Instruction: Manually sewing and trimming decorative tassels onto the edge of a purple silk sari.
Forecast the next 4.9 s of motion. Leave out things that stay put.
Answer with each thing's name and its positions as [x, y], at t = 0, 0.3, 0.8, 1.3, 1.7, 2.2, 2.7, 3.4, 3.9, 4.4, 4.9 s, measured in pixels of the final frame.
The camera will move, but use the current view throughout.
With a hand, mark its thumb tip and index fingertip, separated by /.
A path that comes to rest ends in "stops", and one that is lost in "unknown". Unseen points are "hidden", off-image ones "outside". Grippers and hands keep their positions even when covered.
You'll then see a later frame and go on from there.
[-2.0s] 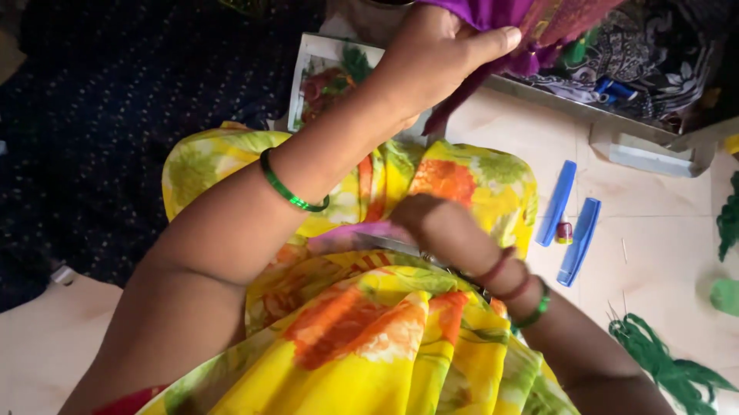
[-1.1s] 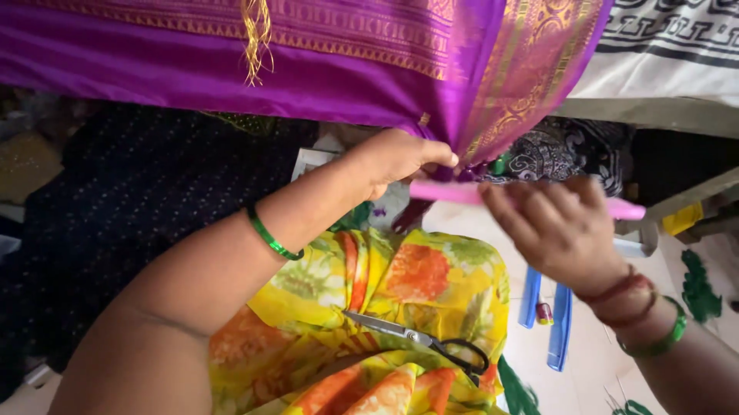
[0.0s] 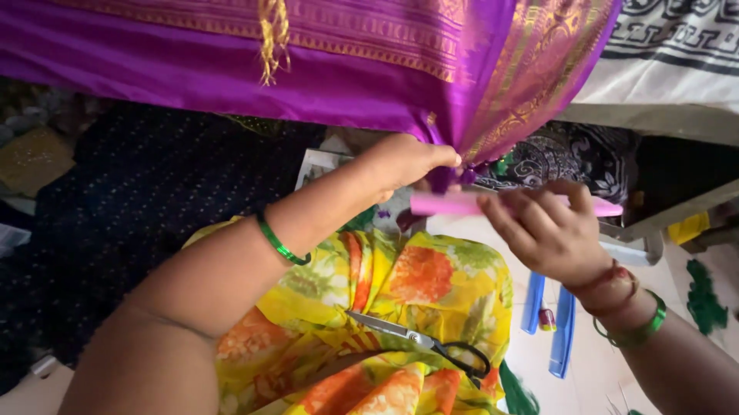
pink comb: [516, 205] [516, 197] [513, 221] [391, 308] stops
purple silk sari: [364, 60] [360, 65] [365, 62] [360, 59] [353, 51] [358, 46] [344, 44] [352, 52] [367, 54] [358, 62] [343, 63]
purple thread bundle: [418, 212] [417, 212] [433, 192] [452, 197] [445, 185] [434, 205] [435, 194] [432, 200] [430, 203] [427, 206] [424, 209]
gold thread strand: hidden hidden hidden hidden hidden hidden hidden hidden [312, 55] [431, 118] hidden
left hand: [455, 158]/[457, 167] [453, 157]/[453, 165] [455, 158]/[452, 165] [454, 180]/[459, 186] [443, 191]/[446, 189] [452, 168]/[456, 172] [448, 179]/[441, 171] [462, 162]/[464, 173] [425, 137]/[409, 131] [461, 169]/[462, 181] [422, 155]/[429, 154]
right hand: [511, 204]/[488, 188] [514, 196]/[493, 178] [502, 229]/[482, 208] [455, 256]/[451, 236] [461, 156]/[455, 150] [455, 183]/[454, 162] [460, 172]/[449, 166] [485, 174]/[487, 171] [336, 70]/[325, 70] [470, 191]/[464, 187] [704, 241]/[691, 242]

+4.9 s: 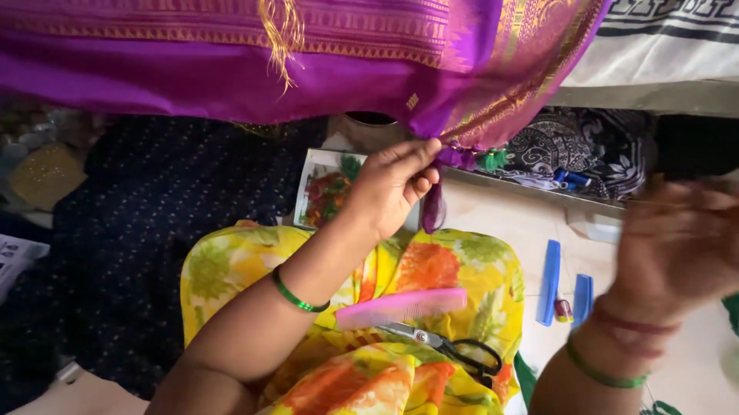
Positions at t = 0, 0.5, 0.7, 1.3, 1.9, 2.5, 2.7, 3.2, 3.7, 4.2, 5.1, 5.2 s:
purple silk sari: [341, 60] [342, 71] [345, 69] [340, 77] [346, 77] [334, 61] [332, 61] [339, 64] [335, 66] [339, 61] stops
purple thread bundle: [433, 205] [438, 201] [427, 217] [434, 195] [405, 209] [399, 214] [397, 216] [393, 219] hidden hidden [428, 169] [436, 174]
gold thread strand: hidden hidden hidden [442, 189] [473, 172] [423, 154] [429, 160] [443, 174] [449, 185] [450, 178] [452, 164] [452, 164]
left hand: [428, 149]/[435, 148] [448, 163]/[459, 170] [444, 161]/[458, 161] [446, 156]/[454, 165] [461, 179]/[450, 188] [432, 165]/[436, 159] [422, 157]/[425, 147] [437, 174]/[441, 173] [437, 175]/[438, 175] [434, 169]/[431, 162] [439, 176]/[438, 173] [438, 173]/[435, 168]
right hand: [737, 223]/[722, 225] [454, 221]/[446, 177] [452, 225]/[438, 179] [438, 232]/[450, 185] [494, 174]/[496, 173] [417, 154]/[405, 143] [419, 134]/[415, 126] [451, 166]/[446, 149] [475, 202]/[462, 195] [442, 144]/[431, 142] [464, 179]/[457, 171] [445, 160]/[436, 152]

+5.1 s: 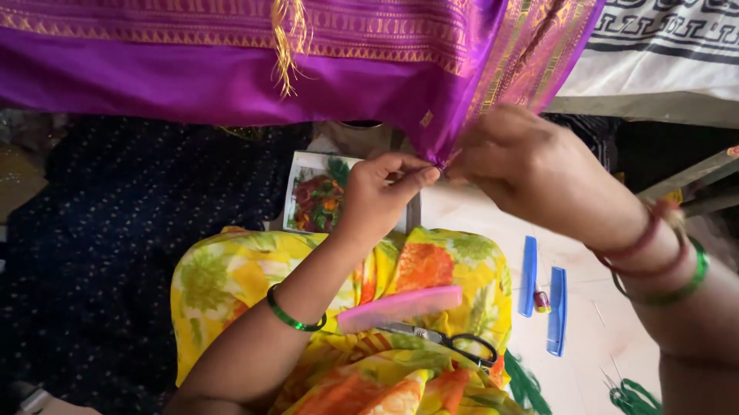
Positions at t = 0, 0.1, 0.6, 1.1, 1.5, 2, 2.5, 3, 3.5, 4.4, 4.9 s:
purple thread bundle: [434, 165] [442, 170] [427, 165] [447, 169] [437, 192] [437, 192] [431, 198] [426, 202] hidden hidden [450, 192]
gold thread strand: [448, 163] [448, 163] [446, 164] [444, 165] [437, 174] [435, 155] [449, 163] [449, 167] [448, 169] [446, 171] [455, 165]
left hand: [433, 174]/[431, 171] [432, 171]/[429, 167] [440, 169]/[433, 163] [441, 173]/[429, 166] [427, 150]/[419, 167] [426, 156]/[419, 151] [444, 181]/[443, 171] [438, 178]/[434, 175] [431, 177]/[434, 170] [453, 200]/[448, 187] [429, 173]/[443, 153]
right hand: [463, 176]/[457, 168] [445, 158]/[438, 150] [450, 141]/[442, 126] [456, 164]/[451, 166] [449, 161]/[448, 166] [447, 163]/[449, 166] [457, 175]/[458, 169] [468, 164]/[466, 147] [454, 174]/[449, 165] [452, 185]/[451, 185] [474, 172]/[475, 164]

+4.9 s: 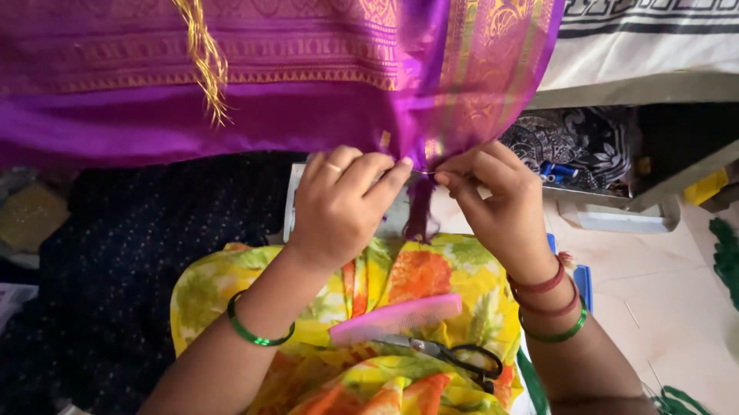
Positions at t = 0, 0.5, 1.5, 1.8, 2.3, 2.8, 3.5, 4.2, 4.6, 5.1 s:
gold thread strand: [424, 173] [424, 171] [420, 172] [422, 171] [423, 171] hidden hidden [430, 175] [421, 175] [405, 176]
left hand: [395, 183]/[407, 163] [406, 168]/[420, 142] [406, 171]/[400, 170] [398, 159]/[402, 157] [412, 159]/[406, 163] [432, 172]/[429, 166] [419, 180]/[408, 174] [400, 165]/[391, 167] [399, 176]/[392, 178] [400, 199]/[397, 194]
right hand: [446, 178]/[446, 169] [441, 183]/[442, 178] [442, 180]/[434, 174] [449, 181]/[427, 174] [451, 181]/[437, 169] [447, 161]/[447, 150] [430, 172]/[422, 158] [459, 175]/[469, 175] [448, 188]/[451, 186] [446, 318]/[438, 308]

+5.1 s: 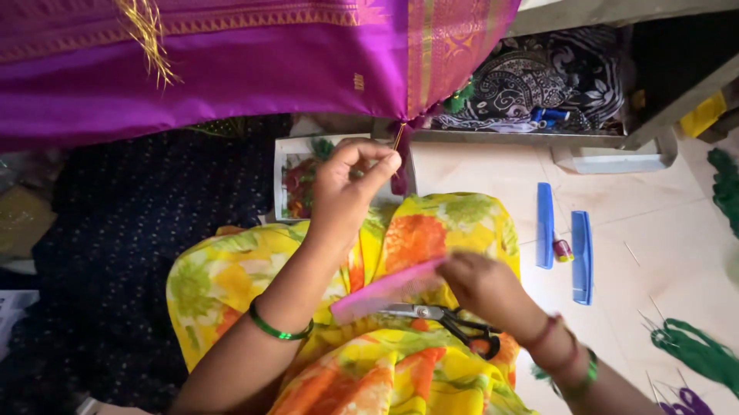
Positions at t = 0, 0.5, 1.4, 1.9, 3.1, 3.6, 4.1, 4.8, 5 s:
black-handled scissors: [436, 314] [495, 329] [492, 193] [554, 168] [496, 141] [475, 287] [444, 300] stops
purple silk sari: [283, 60] [283, 60] [283, 60] [280, 45] [309, 66] stops
purple thread bundle: [401, 167] hidden hidden [399, 150] [401, 179] [345, 253] [328, 264] [336, 190] [382, 181]
gold thread strand: [398, 136] [403, 117] [396, 124] hidden hidden hidden hidden hidden hidden
left hand: [395, 161]/[391, 156] [398, 123]/[392, 128] [383, 132]/[378, 132] [408, 104]/[406, 119] [407, 128]/[419, 131] [345, 275]/[356, 282] [324, 293]/[336, 298] [349, 193]/[345, 195] [372, 189]/[370, 185]
right hand: [452, 280]/[443, 272] [513, 356]/[507, 333] [520, 240]/[534, 238] [573, 225]/[591, 200] [521, 192]/[556, 162] [522, 316]/[508, 285] [384, 225]/[374, 219] [443, 137]/[445, 138] [435, 158]/[443, 141]

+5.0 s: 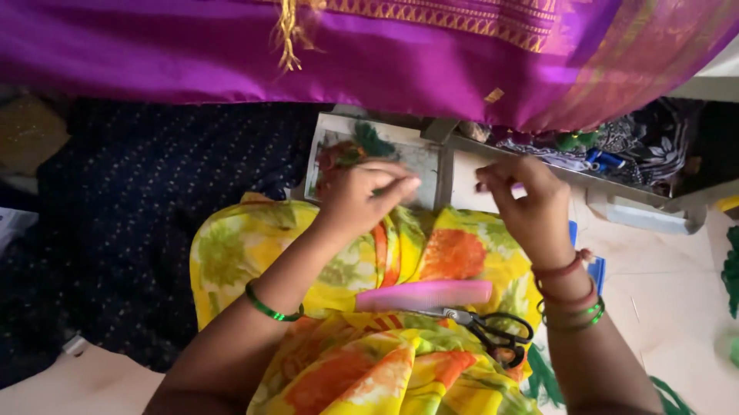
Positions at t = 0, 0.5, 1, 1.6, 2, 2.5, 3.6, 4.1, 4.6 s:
purple silk sari: [393, 55] [393, 55] [390, 41] [384, 35] [372, 40] [372, 38] [372, 37] [371, 34] [379, 34]
purple thread bundle: [445, 189] [527, 211] [493, 226] [482, 214] [470, 187] [455, 193] [454, 192] [458, 191] [617, 86]
left hand: [416, 191]/[413, 186] [449, 229]/[436, 225] [505, 128]/[506, 142] [461, 122]/[473, 133] [462, 161]/[471, 158] [465, 158]/[470, 156] [471, 141]/[482, 163] [469, 129]/[488, 146] [470, 139]/[482, 153]
right hand: [487, 174]/[500, 158] [719, 171]/[698, 174] [519, 212]/[519, 201] [496, 192]/[494, 189] [481, 170]/[474, 171] [479, 170]/[472, 168] [504, 150]/[516, 155] [543, 113]/[558, 116] outside

